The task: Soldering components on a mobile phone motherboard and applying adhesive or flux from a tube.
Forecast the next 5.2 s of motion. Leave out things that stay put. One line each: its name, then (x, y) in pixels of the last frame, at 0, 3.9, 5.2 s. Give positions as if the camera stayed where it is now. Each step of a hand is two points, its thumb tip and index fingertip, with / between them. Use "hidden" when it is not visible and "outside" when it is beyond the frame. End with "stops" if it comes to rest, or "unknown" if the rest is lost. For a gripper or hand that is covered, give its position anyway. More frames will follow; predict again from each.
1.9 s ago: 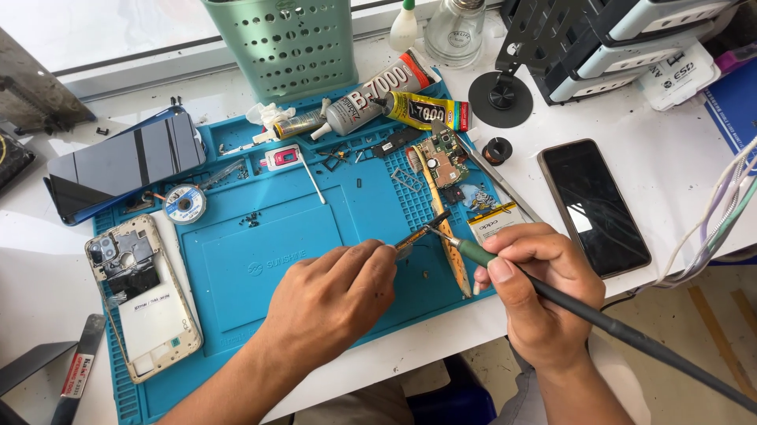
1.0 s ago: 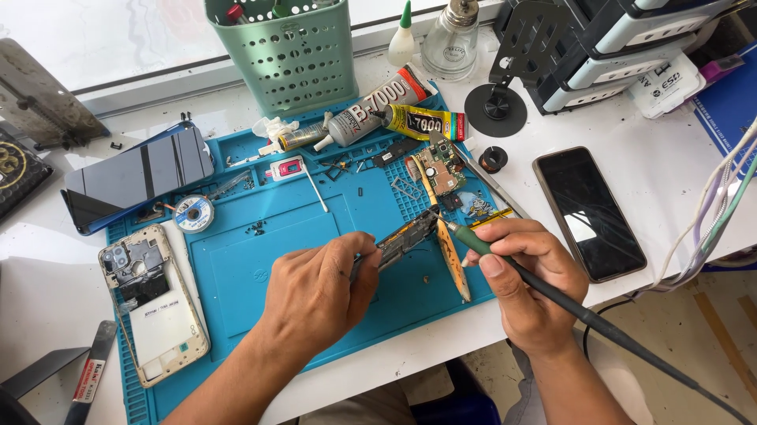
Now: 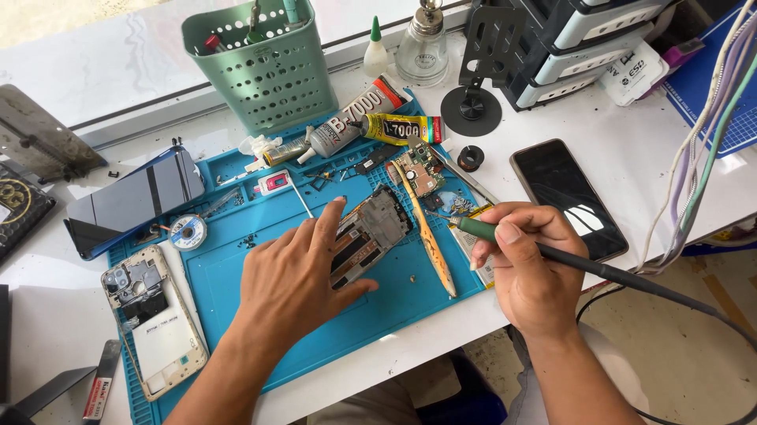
opened phone chassis with orange strips: (358, 244) (355, 267) (355, 267)
left hand: (379, 289)/(339, 200) (366, 264)/(341, 237) (361, 263)/(338, 244)
right hand: (503, 229)/(502, 233) outside outside

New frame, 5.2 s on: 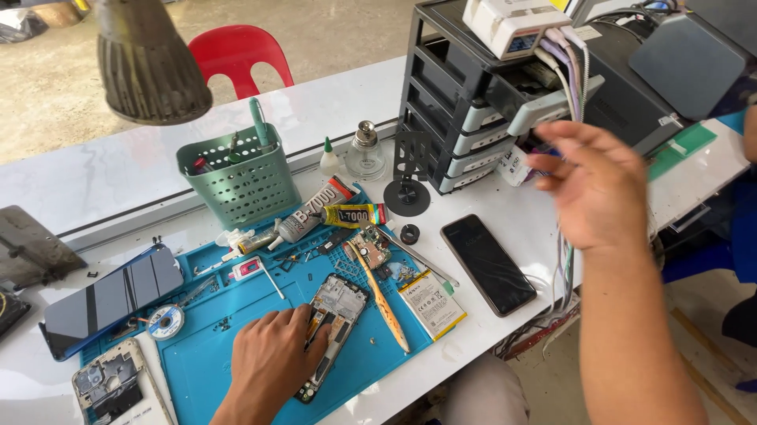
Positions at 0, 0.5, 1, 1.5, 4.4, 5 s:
small plastic drawer with grey front: (554, 105) (554, 105) (554, 105) (554, 105) (554, 105) (528, 83)
right hand: (570, 142)/(567, 122) (590, 69)/(574, 70) (564, 84)/(572, 70) (568, 74)/(564, 73) (657, 135)/(635, 118) (514, 116)/(501, 105)

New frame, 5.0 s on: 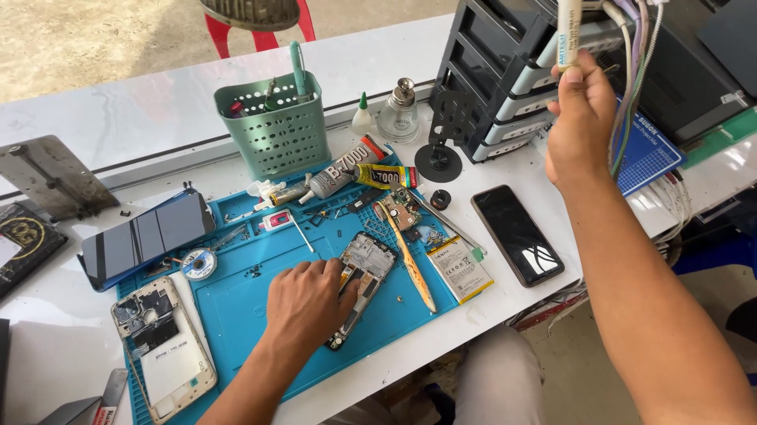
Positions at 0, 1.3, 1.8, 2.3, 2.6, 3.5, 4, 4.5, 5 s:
small plastic drawer with grey front: (588, 41) (569, 41) stops
cream flux syringe tube: (568, 33) (426, 237) (378, 300) (376, 313) (366, 317) (372, 320) (359, 300) (370, 296) (359, 267)
small black syringe cap: hidden (464, 225) (405, 292) (487, 261) (488, 291) hidden hidden hidden hidden
left hand: (361, 282)/(337, 271) (387, 299)/(345, 246) (389, 309)/(388, 293) (378, 316)/(396, 331) (369, 319)/(388, 332) (378, 318)/(394, 324) (362, 299)/(376, 299) (375, 296)/(389, 297) (356, 271)/(370, 278)
right hand: (574, 74)/(560, 62) (462, 237)/(451, 223) (404, 297)/(391, 289) (492, 275)/(482, 271) (489, 306)/(484, 286) (565, 409)/(558, 404) (629, 394)/(627, 392) (628, 331)/(622, 327) (535, 228)/(537, 222)

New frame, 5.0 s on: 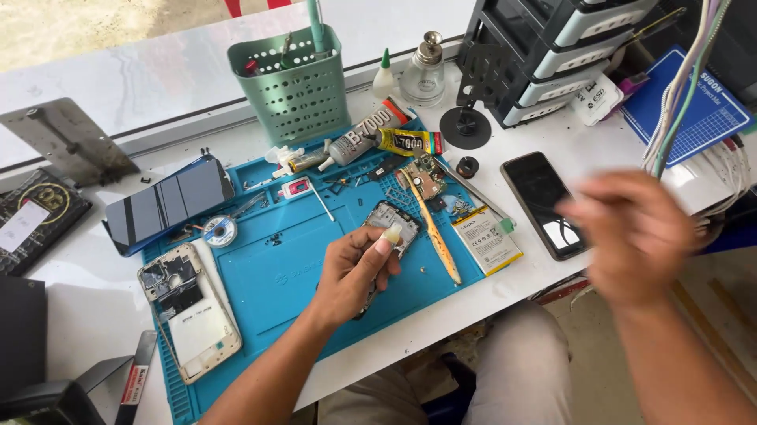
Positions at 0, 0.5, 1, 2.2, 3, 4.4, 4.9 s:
cream flux syringe tube: (388, 240) (373, 252) (325, 231) (388, 260) (394, 258) (409, 269) (409, 264)
flux dispenser with mint-green plunger: (318, 38) (311, 42) (419, 4) (455, 180) (466, 195) (492, 195) (490, 193)
left hand: (385, 244)/(398, 251) (381, 251)/(390, 252) (351, 223)/(343, 234) (413, 255)/(405, 266) (427, 270)/(424, 288) (440, 271)/(428, 291) (437, 267)/(422, 284)
right hand: (582, 199)/(586, 192) (300, 20)/(316, 21) outside (468, 158)/(460, 157) (478, 164)/(467, 159) (506, 166)/(496, 162) (505, 162)/(498, 161)

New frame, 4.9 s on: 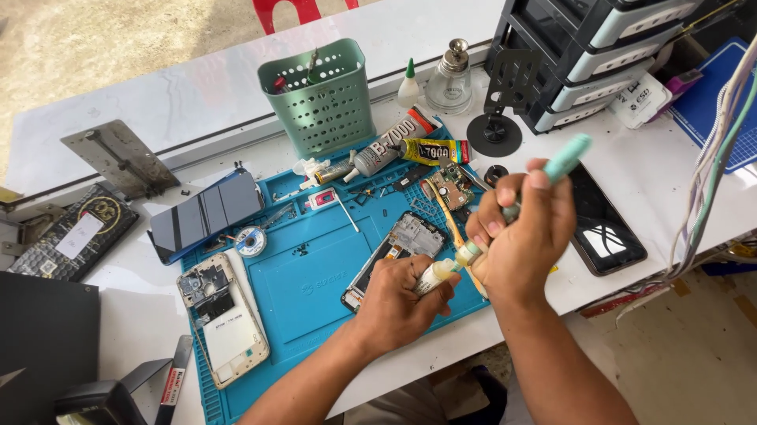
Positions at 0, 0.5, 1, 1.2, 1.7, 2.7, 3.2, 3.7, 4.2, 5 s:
cream flux syringe tube: (431, 279) (440, 289) (439, 298) (438, 291) (440, 305) (440, 290) (445, 298) (438, 297) (436, 284) (445, 300)
flux dispenser with mint-green plunger: (517, 207) (510, 209) (500, 209) (533, 215) (495, 213) (549, 222) (531, 217) (512, 211) (524, 212) (491, 217)
left hand: (460, 282)/(445, 299) (463, 292)/(449, 305) (459, 303)/(452, 303) (468, 293)/(455, 307) (461, 308)/(455, 305) (468, 292)/(458, 312) (464, 298)/(457, 312) (455, 303)/(458, 290) (466, 288)/(448, 297) (458, 304)/(450, 304)
right hand: (533, 174)/(525, 173) (524, 175)/(517, 175) (508, 172)/(500, 170) (548, 183)/(537, 182) (503, 175)/(500, 175) (564, 194)/(556, 194) (541, 183)/(535, 189) (515, 176)/(513, 182) (544, 181)/(527, 189) (489, 176)/(489, 191)

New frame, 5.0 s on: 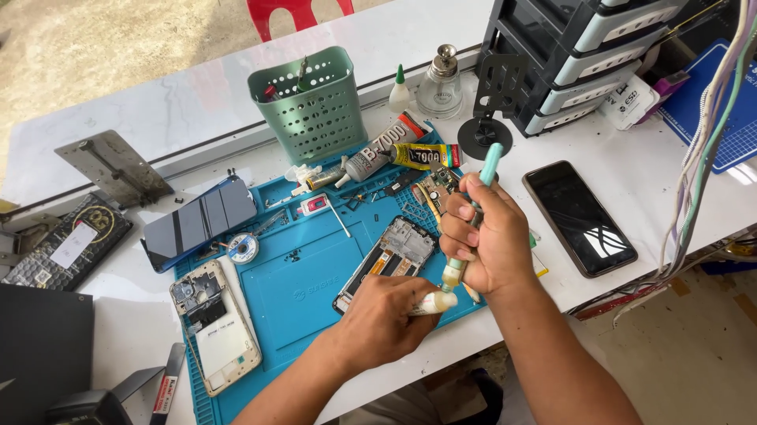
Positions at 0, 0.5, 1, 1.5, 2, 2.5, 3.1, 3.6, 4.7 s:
cream flux syringe tube: (431, 303) (431, 303) (419, 291) (429, 299) (423, 295) (432, 292) (406, 264) (339, 258) (357, 295)
flux dispenser with mint-green plunger: (474, 220) (496, 212) (486, 209) (485, 211) (485, 216) (509, 207) (530, 207) (532, 188) (517, 215)
left hand: (443, 307)/(436, 307) (457, 302)/(442, 311) (450, 297)/(431, 314) (459, 305)/(443, 326) (457, 299)/(442, 319) (460, 292)/(444, 316) (420, 274)/(414, 258) (343, 267)/(329, 256) (504, 306)/(478, 334)
right hand: (472, 179)/(472, 193) (503, 171)/(496, 191) (490, 171)/(484, 189) (488, 170)/(481, 181) (492, 170)/(486, 181) (522, 165)/(508, 183) (552, 166)/(537, 174) (527, 177)/(547, 155) (513, 193)/(501, 170)

